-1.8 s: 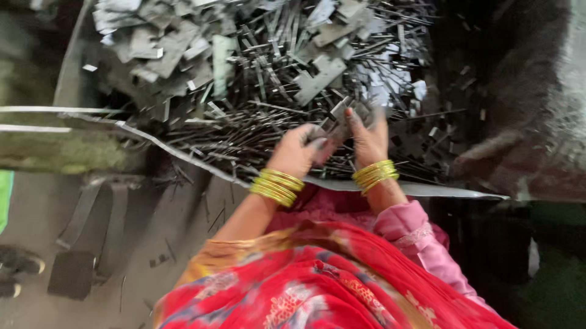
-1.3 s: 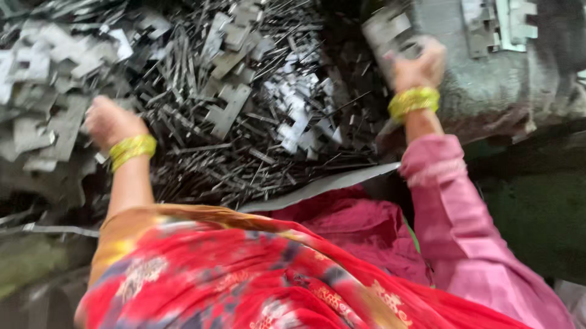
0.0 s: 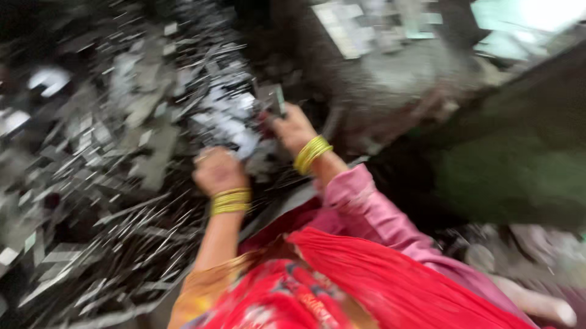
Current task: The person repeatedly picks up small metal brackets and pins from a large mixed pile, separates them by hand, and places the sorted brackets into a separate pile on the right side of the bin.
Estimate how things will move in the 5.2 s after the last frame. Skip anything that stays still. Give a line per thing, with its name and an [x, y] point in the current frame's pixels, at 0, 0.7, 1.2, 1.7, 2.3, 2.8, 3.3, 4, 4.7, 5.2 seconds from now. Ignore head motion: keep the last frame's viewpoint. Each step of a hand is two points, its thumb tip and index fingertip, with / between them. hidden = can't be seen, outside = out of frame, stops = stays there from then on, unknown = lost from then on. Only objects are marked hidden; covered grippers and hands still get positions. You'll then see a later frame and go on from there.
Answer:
notched metal hinge plate: [272, 101] [246, 157] [226, 192] [284, 118] [358, 23] [358, 23] [358, 23] hidden hidden hidden
notched metal hinge plate: hidden hidden hidden [14, 203] [256, 98] [291, 84] [242, 179] [182, 209] [352, 39] [352, 39]
notched metal hinge plate: hidden hidden hidden [222, 180] [222, 180] [222, 180] [193, 193] hidden hidden hidden
notched metal hinge plate: hidden hidden hidden hidden hidden hidden hidden hidden [54, 177] [237, 95]
left hand: [230, 155]/[225, 157] [253, 175]/[236, 169] [103, 198]/[109, 197] [53, 193]/[46, 194] [226, 212]/[219, 199] [250, 153]/[250, 154] [212, 166]/[209, 161] [103, 165]/[106, 168] [47, 205]/[43, 196] [184, 188]/[170, 170]
right hand: [266, 114]/[264, 113] [248, 146]/[241, 147] [250, 180]/[248, 173] [341, 3]/outside [262, 93]/[258, 91] [285, 81]/[288, 87] [265, 137]/[248, 144] [218, 191]/[216, 183] [278, 67]/[305, 23] [239, 100]/[239, 92]

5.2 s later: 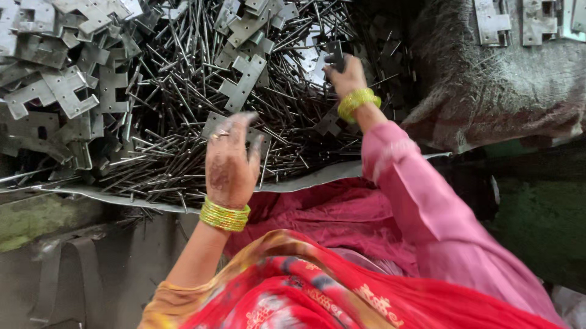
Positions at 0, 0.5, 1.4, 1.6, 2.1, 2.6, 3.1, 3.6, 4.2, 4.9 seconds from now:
notched metal hinge plate: [335, 58] [333, 68] [315, 145] [306, 128] [342, 112] [435, 64] [545, 8] hidden hidden hidden
notched metal hinge plate: [233, 133] [233, 133] [233, 133] [233, 133] [233, 133] [253, 125] [334, 74] [463, 29] [371, 132] [316, 143]
left hand: [264, 134]/[259, 113] [312, 117]/[314, 121] [315, 111]/[306, 76] [298, 134]/[279, 118] [235, 138]/[215, 123] [242, 136]/[238, 125] [288, 160]/[289, 144] [343, 89]/[343, 88] [234, 94]/[224, 85] [205, 129]/[192, 120]
right hand: [322, 67]/[323, 59] [328, 81]/[324, 78] [333, 96]/[300, 118] [306, 109]/[298, 110] [361, 112]/[359, 101] outside/[469, 10] [329, 81]/[332, 80] [434, 38]/[444, 32] [371, 115]/[363, 111] [315, 131]/[307, 123]

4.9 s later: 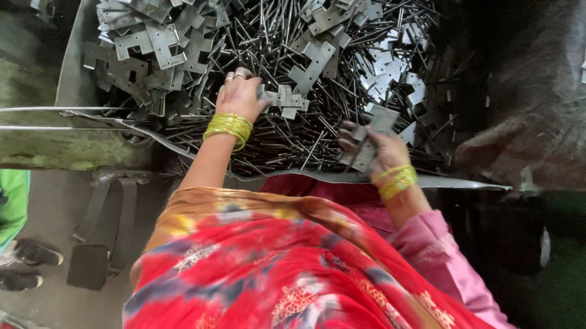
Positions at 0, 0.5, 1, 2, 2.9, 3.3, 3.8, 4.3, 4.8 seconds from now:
notched metal hinge plate: [370, 137] [335, 124] [321, 110] hidden outside outside outside hidden hidden
notched metal hinge plate: [266, 95] [271, 88] [313, 128] hidden hidden hidden hidden hidden hidden
notched metal hinge plate: [312, 67] [312, 67] [312, 67] [312, 67] [319, 62] [247, 103] [307, 100] [344, 132] [390, 88]
notched metal hinge plate: hidden hidden hidden [263, 96] [415, 79] [403, 80] [395, 104] [364, 108] hidden
left hand: [267, 99]/[258, 87] [266, 102]/[259, 100] [304, 129]/[305, 129] [269, 96]/[267, 86] [304, 80]/[291, 76] [232, 102]/[224, 97] [288, 104]/[286, 96] [343, 130]/[337, 122] [169, 43]/[166, 38]
right hand: [370, 127]/[363, 118] [331, 111]/[325, 108] [325, 103]/[337, 83] unknown

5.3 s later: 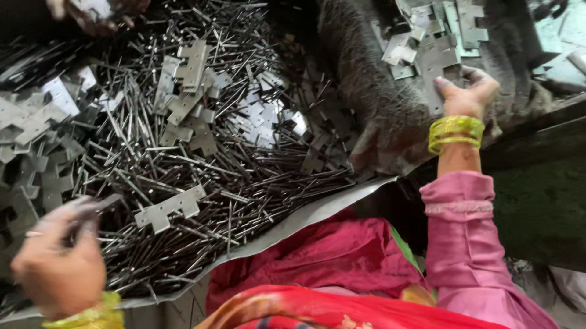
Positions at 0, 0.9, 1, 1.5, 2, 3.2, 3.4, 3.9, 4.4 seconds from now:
notched metal hinge plate: [440, 73] [383, 45] [383, 45] [383, 45] [383, 45] hidden hidden hidden hidden
notched metal hinge plate: [96, 208] [215, 201] [221, 184] [233, 140] [301, 157] [169, 255] [236, 153] [386, 29] [379, 73]
notched metal hinge plate: [202, 137] [202, 137] [202, 137] [190, 135] [230, 160] hidden hidden hidden hidden
notched metal hinge plate: hidden hidden hidden hidden hidden hidden hidden [26, 224] [253, 208]
left hand: [89, 218]/[86, 211] [228, 203]/[221, 190] [226, 212]/[216, 200] [203, 162]/[196, 154] [234, 185]/[229, 180] [150, 209]/[146, 202] [60, 213]/[31, 223] [53, 225]/[27, 228] [239, 206]/[248, 197]
right hand: [437, 78]/[462, 68] [252, 169]/[243, 173] [245, 151]/[240, 147] [253, 128]/[264, 131] [306, 124]/[301, 121] [228, 211]/[221, 200] [268, 151]/[273, 138] [391, 35]/[399, 31] [269, 165]/[251, 174]

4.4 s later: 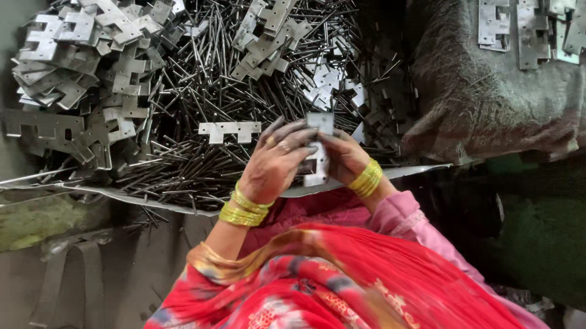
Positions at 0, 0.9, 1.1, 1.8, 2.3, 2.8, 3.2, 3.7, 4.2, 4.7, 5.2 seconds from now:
notched metal hinge plate: [319, 149] [398, 115] [347, 134] [248, 137] [356, 75] [492, 18] [492, 18] [492, 18] hidden hidden hidden
notched metal hinge plate: [256, 62] [269, 54] [262, 58] [254, 155] hidden hidden hidden hidden hidden hidden hidden
notched metal hinge plate: hidden hidden hidden hidden hidden [241, 103] [292, 83] [302, 80] [312, 73] [356, 96] [319, 115]
notched metal hinge plate: hidden hidden hidden hidden hidden hidden [242, 60] [255, 50] [226, 138] [268, 131] [316, 137]
left hand: [295, 151]/[308, 144] [256, 70]/[257, 72] [248, 62]/[252, 59] [247, 163]/[248, 158] [142, 130]/[110, 118] [213, 123]/[214, 108] [223, 141]/[228, 139] [244, 47]/[241, 47] [208, 145]/[206, 133] [253, 138]/[249, 128] [311, 133]/[303, 123]
right hand: [328, 123]/[306, 129] [402, 94]/[397, 94] [342, 116]/[339, 112] [254, 140]/[253, 122] [358, 92]/[361, 86] [384, 77]/[405, 40] [286, 87]/[299, 78] [296, 93]/[304, 92] [310, 81]/[314, 81] [368, 69]/[358, 72] [319, 101]/[309, 98]

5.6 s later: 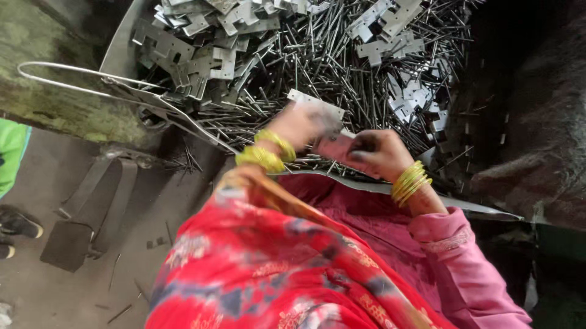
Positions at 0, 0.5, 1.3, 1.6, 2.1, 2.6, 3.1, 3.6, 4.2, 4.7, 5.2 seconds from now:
notched metal hinge plate: [316, 104] [316, 104] [316, 104] [298, 103] [347, 102] [368, 137] [379, 133] outside stops
notched metal hinge plate: [343, 151] outside outside outside outside outside hidden hidden hidden hidden hidden
notched metal hinge plate: hidden [207, 54] [381, 94] [416, 105] [401, 137] [383, 111] hidden hidden hidden hidden hidden
notched metal hinge plate: hidden hidden [287, 81] [287, 81] [287, 81] [287, 81] [298, 79] [311, 77] [427, 109] [555, 106] [401, 138]
notched metal hinge plate: hidden hidden hidden hidden hidden hidden hidden hidden hidden [425, 96] [396, 107]
left hand: [318, 120]/[320, 114] [203, 64]/[197, 59] [293, 101]/[295, 101] [329, 108]/[327, 109] [348, 86]/[344, 78] [362, 120]/[353, 109] [338, 105]/[334, 83] [316, 57]/[312, 48] [315, 99]/[314, 94] [424, 110]/[422, 110] [391, 93]/[389, 90]
right hand: [356, 157]/[355, 150] outside [372, 101]/[386, 98] [409, 100]/[416, 99] [402, 123]/[398, 118] [379, 108]/[369, 109] [391, 142]/[393, 135] outside [418, 116]/[422, 111] [537, 97]/[529, 98] [416, 120]/[396, 119]

